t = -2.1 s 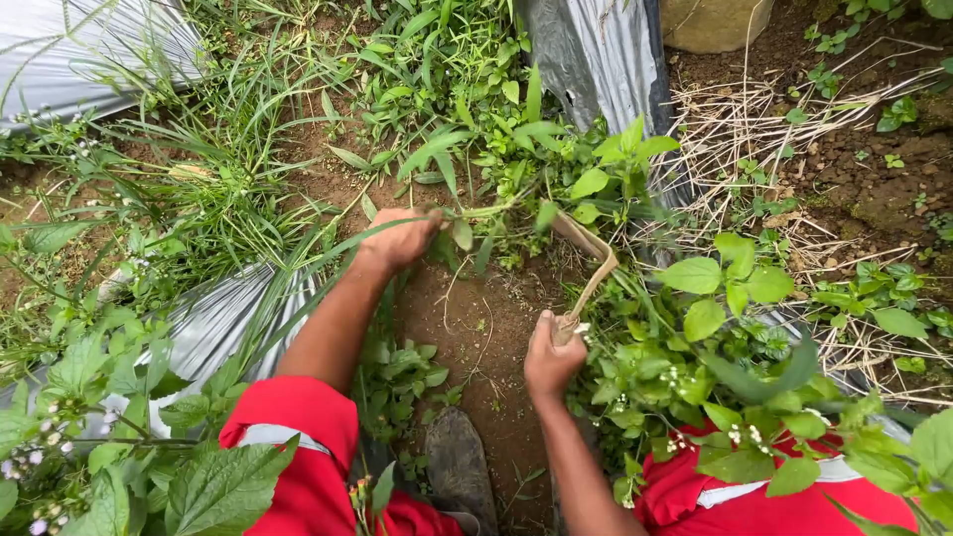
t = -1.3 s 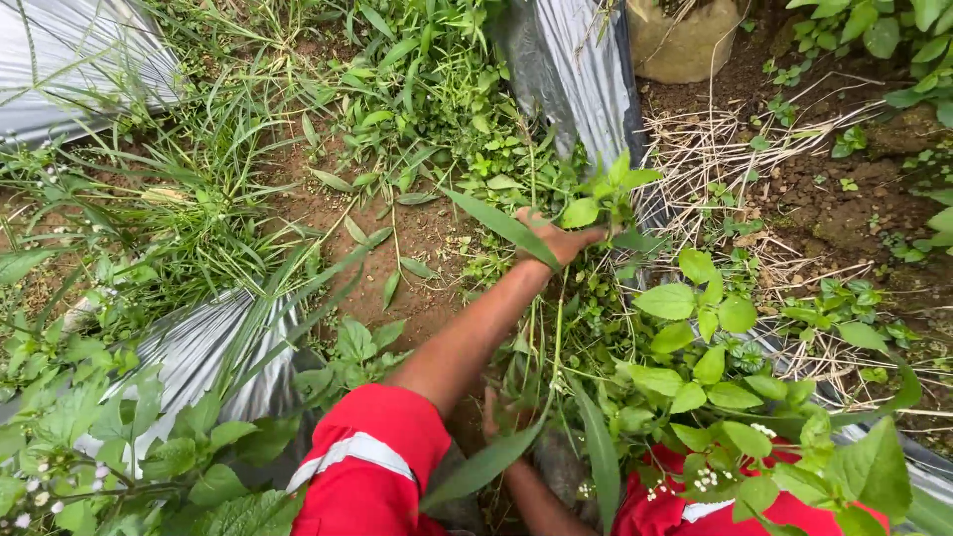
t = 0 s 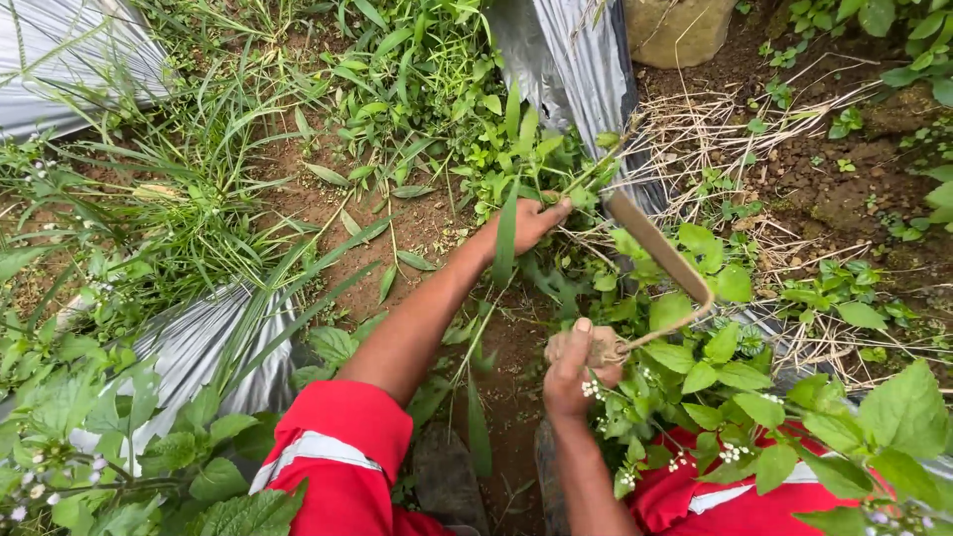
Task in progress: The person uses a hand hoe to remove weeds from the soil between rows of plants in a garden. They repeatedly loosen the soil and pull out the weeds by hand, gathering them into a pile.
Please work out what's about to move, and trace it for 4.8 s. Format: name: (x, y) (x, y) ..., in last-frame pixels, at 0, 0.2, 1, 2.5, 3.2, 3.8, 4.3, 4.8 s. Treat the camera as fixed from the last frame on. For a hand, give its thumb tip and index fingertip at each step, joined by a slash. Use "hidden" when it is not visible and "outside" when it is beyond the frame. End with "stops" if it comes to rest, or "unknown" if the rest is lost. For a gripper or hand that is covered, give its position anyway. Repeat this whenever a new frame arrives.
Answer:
hand hoe: (695, 308) (677, 284) (542, 292) (707, 288) (603, 237) (584, 210) (555, 283) (548, 199)
bunch of long grassy weeds: (529, 216) (539, 224) (542, 213) (528, 250) (485, 271) (494, 272) (480, 274) (458, 267)
left hand: (561, 214)/(547, 231) (556, 212)/(537, 243) (519, 236)/(547, 209) (550, 256)/(552, 184) (481, 246)/(506, 248) (479, 251)/(506, 247) (471, 280)/(505, 239) (497, 250)/(481, 222)
right hand: (576, 325)/(564, 344) (572, 308)/(565, 322) (516, 346)/(510, 359) (579, 314)/(575, 327) (549, 280)/(542, 295) (555, 276)/(549, 290) (526, 337)/(520, 345) (526, 264)/(530, 263)

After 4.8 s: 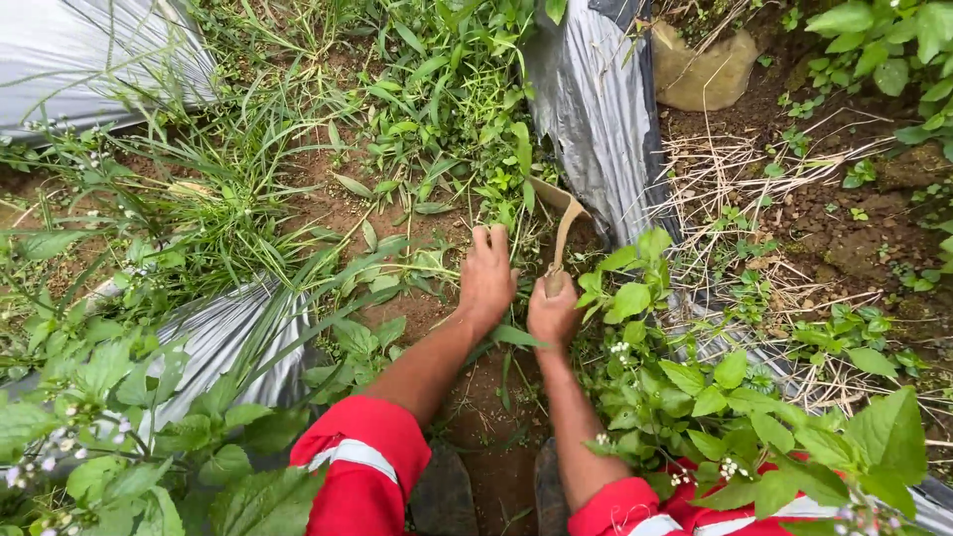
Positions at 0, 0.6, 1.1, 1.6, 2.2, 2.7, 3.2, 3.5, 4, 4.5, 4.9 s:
hand hoe: (566, 223) (551, 201) (531, 164) (561, 215) (526, 228) (543, 194) (559, 276) (534, 190) (523, 217) (555, 191) (539, 243)
bunch of long grassy weeds: (474, 283) (469, 288) (469, 284) (465, 289) (466, 295) stops
left hand: (513, 269)/(499, 240) (500, 274)/(492, 268) (497, 275)/(493, 272) (490, 297)/(485, 296) (489, 300)/(484, 293) (489, 308)/(479, 304) (485, 321)/(474, 313) (495, 318)/(486, 294) (496, 320)/(497, 306) (482, 309)/(483, 297) (479, 307)/(482, 303)
right hand: (540, 285)/(544, 284) (531, 270)/(532, 274) (534, 244)/(535, 255) (535, 284)/(530, 292) (514, 293)/(516, 297) (530, 274)/(527, 286) (533, 336)/(526, 346) (529, 263)/(526, 269) (515, 285)/(519, 287) (529, 260)/(526, 267) (523, 307)/(518, 315)

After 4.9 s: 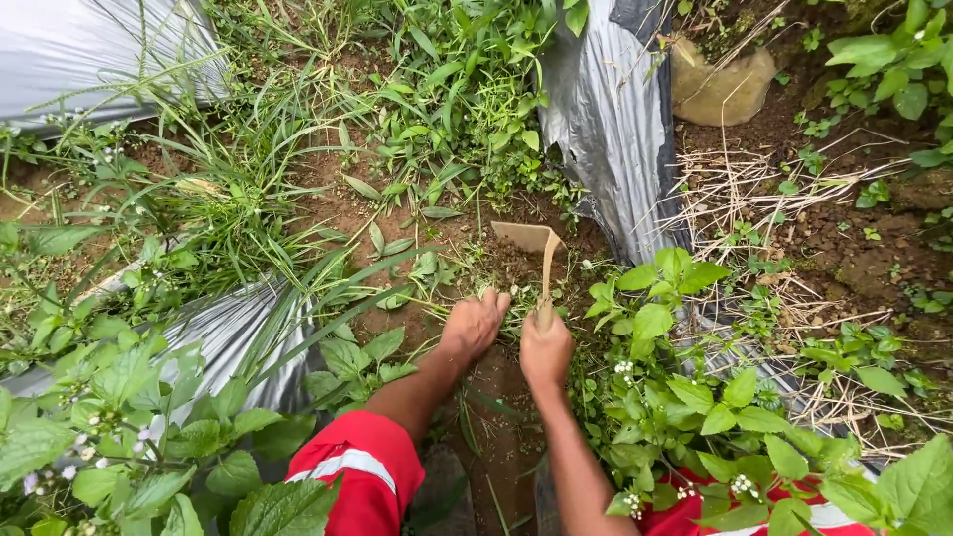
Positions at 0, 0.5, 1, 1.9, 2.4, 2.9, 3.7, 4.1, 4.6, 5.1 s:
hand hoe: (549, 253) (543, 303) (555, 256) (568, 355) (567, 341) (603, 299) (573, 222) (483, 184) (511, 306) (546, 302)
bunch of long grassy weeds: (474, 305) (471, 315) (474, 290) (483, 325) (479, 319) (448, 197) (416, 302) (399, 305) stops
left hand: (485, 313)/(488, 310) (477, 307)/(500, 291) (482, 298)/(509, 279) (506, 368)/(513, 303) (469, 321)/(501, 316) (442, 220)/(450, 193) (461, 353)/(485, 303) (487, 389)/(498, 325) (477, 345)/(500, 296) (483, 386)/(511, 322)
right hand: (532, 316)/(527, 324) (524, 349)/(520, 356) (531, 310)/(528, 314) (512, 393)/(512, 406) (511, 376)/(513, 384) (536, 337)/(534, 344) (542, 281)/(541, 284) (488, 226)/(488, 234) (502, 360)/(502, 371) (524, 343)/(520, 349)

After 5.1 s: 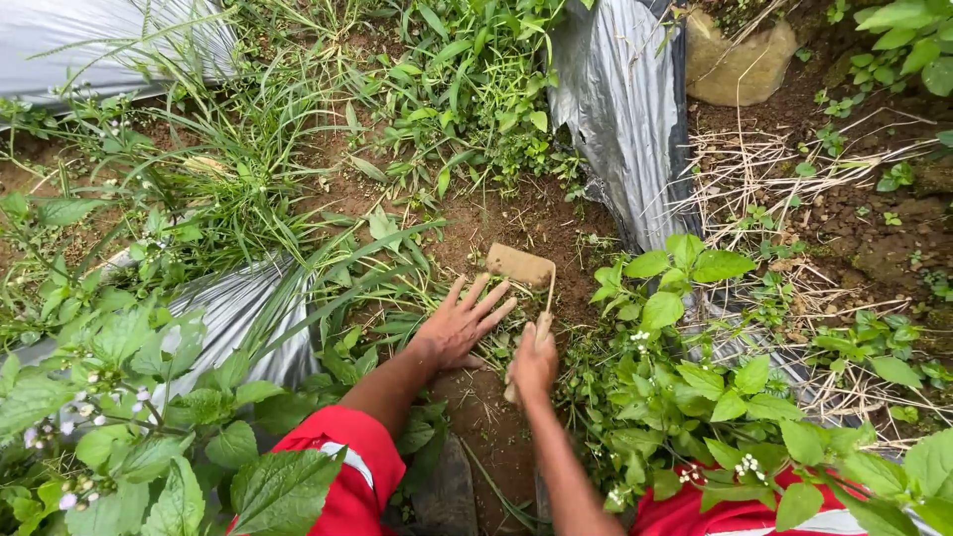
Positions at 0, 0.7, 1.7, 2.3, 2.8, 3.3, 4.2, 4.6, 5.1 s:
hand hoe: (551, 283) (475, 202) (454, 224) (511, 249) (627, 238) (616, 221) (615, 228) (627, 215) (591, 198)
left hand: (486, 365)/(515, 301) (456, 281)/(449, 222) (536, 100)/(489, 107) (564, 106)/(519, 123) (559, 154)/(541, 193) (541, 195)/(540, 204) (552, 168)/(540, 196) (544, 193)/(537, 204) (522, 154)/(514, 126)
right hand: (528, 323)/(523, 331) (473, 268)/(476, 270) (437, 274)/(435, 298) (471, 286)/(464, 298) (553, 252)/(534, 269) (552, 246)/(544, 253) (551, 261)/(544, 269) (558, 248)/(548, 259) (542, 243)/(535, 254)

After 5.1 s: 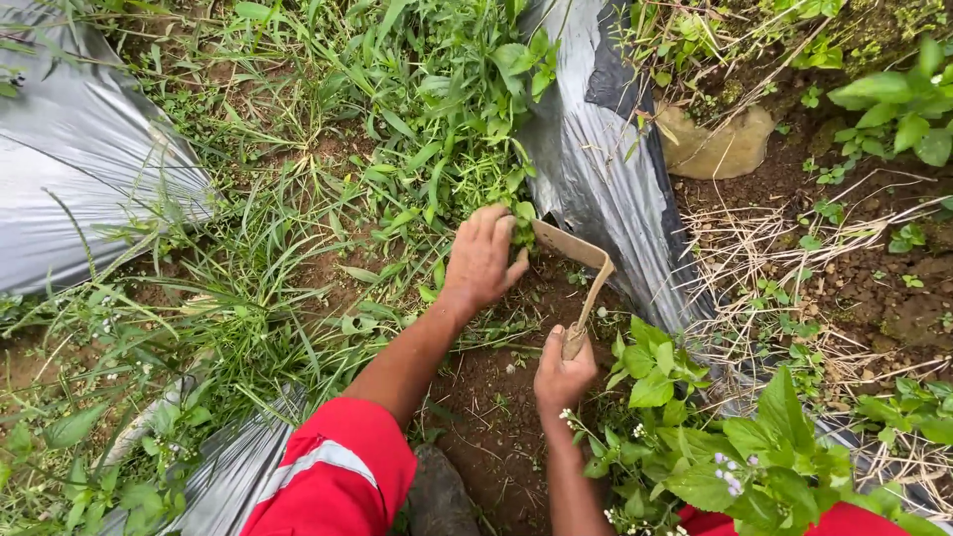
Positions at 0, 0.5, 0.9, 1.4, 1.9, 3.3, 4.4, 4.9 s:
hand hoe: (602, 278) (609, 282) (647, 244) (575, 245) (540, 256) (529, 276) (538, 294) (620, 228)
clump of small leafy weeds: (487, 198) (476, 193) (471, 207) (463, 225) (462, 239) (452, 250) (462, 228) (452, 223)
left hand: (523, 249)/(509, 221) (511, 250)/(502, 230) (500, 253)/(488, 258) (486, 269)/(477, 272) (481, 284)/(471, 288) (463, 294)/(460, 296) (501, 245)/(479, 242) (461, 255)/(466, 265)
right hand: (561, 331)/(555, 344) (563, 332)/(558, 341) (567, 298)/(559, 310) (545, 300)/(541, 305) (517, 308)/(515, 316) (504, 341)/(499, 351) (501, 345)/(502, 357) (528, 271)/(521, 284)

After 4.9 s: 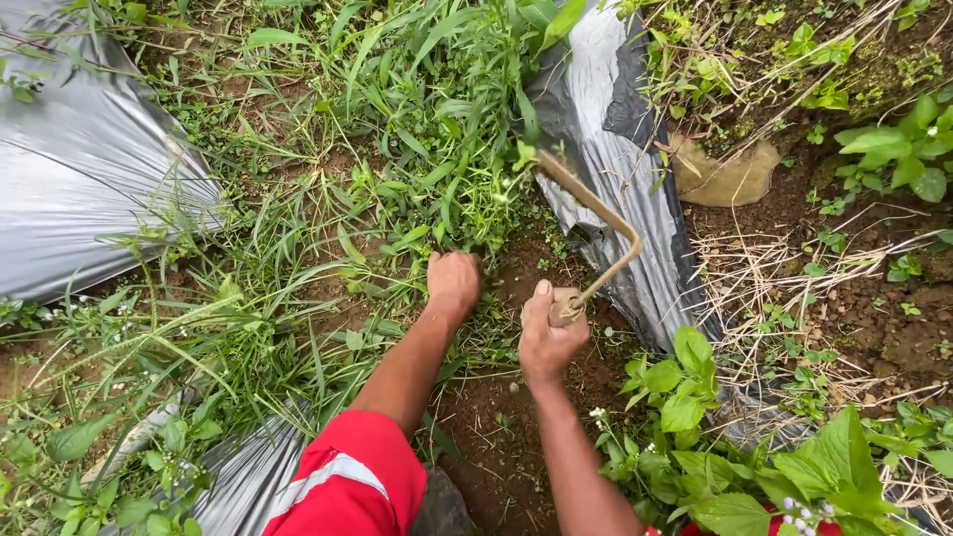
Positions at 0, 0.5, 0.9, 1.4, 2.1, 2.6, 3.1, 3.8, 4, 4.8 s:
hand hoe: (628, 253) (526, 247) (545, 217) (507, 214) (488, 198) (509, 277) (517, 294) (496, 244) (539, 312) (492, 257)
clump of small leafy weeds: (459, 243) (452, 255) (449, 251) (450, 244) (449, 261) (452, 292) (447, 297) (430, 337) stops
left hand: (466, 274)/(470, 284) (470, 287)/(466, 294) (517, 295)/(488, 223) (470, 267)/(458, 256) (467, 280)/(463, 281) (475, 307)/(471, 313) (469, 317)/(461, 321) (488, 385)/(488, 307) (487, 371)/(496, 301) (483, 373)/(487, 316)
right hand: (537, 291)/(530, 305) (503, 306)/(502, 314) (519, 284)/(520, 303) (500, 276)/(503, 282) (489, 262)/(494, 262) (505, 334)/(508, 334) (508, 348)/(510, 352) (498, 303)/(500, 304) (515, 366)/(514, 367) (501, 292)/(505, 303)

